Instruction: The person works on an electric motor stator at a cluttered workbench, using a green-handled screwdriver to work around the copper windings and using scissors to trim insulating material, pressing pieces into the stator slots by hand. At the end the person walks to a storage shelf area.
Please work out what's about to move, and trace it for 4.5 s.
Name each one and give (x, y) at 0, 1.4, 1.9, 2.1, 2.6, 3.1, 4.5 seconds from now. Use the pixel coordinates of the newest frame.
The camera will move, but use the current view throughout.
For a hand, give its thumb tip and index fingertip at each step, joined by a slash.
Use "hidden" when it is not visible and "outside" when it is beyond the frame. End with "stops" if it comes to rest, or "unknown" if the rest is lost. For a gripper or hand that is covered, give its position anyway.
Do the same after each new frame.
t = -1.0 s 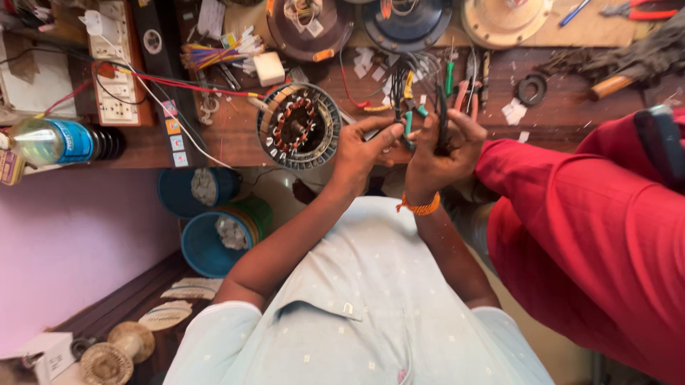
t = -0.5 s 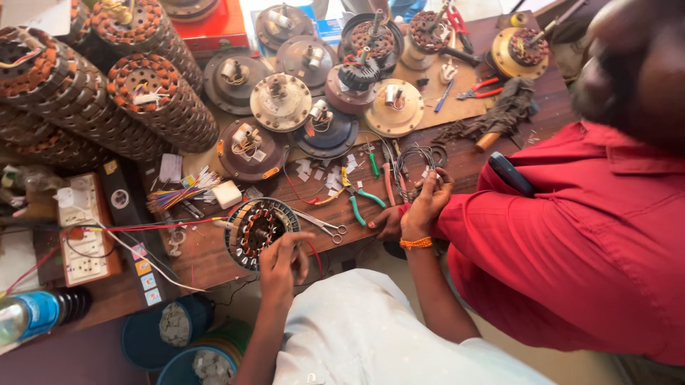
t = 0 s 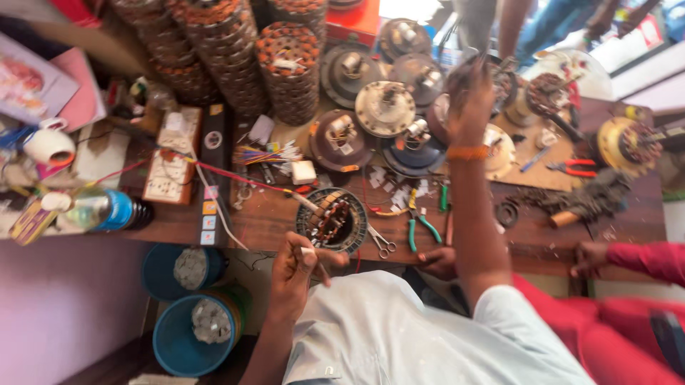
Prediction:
small white insulation paper piece: (307, 251) (338, 283) outside outside hidden hidden hidden
left hand: (313, 251)/(313, 246) (334, 291)/(320, 254) outside outside outside outside outside
right hand: (468, 71)/(474, 52) (345, 293)/(338, 281) outside outside outside outside outside

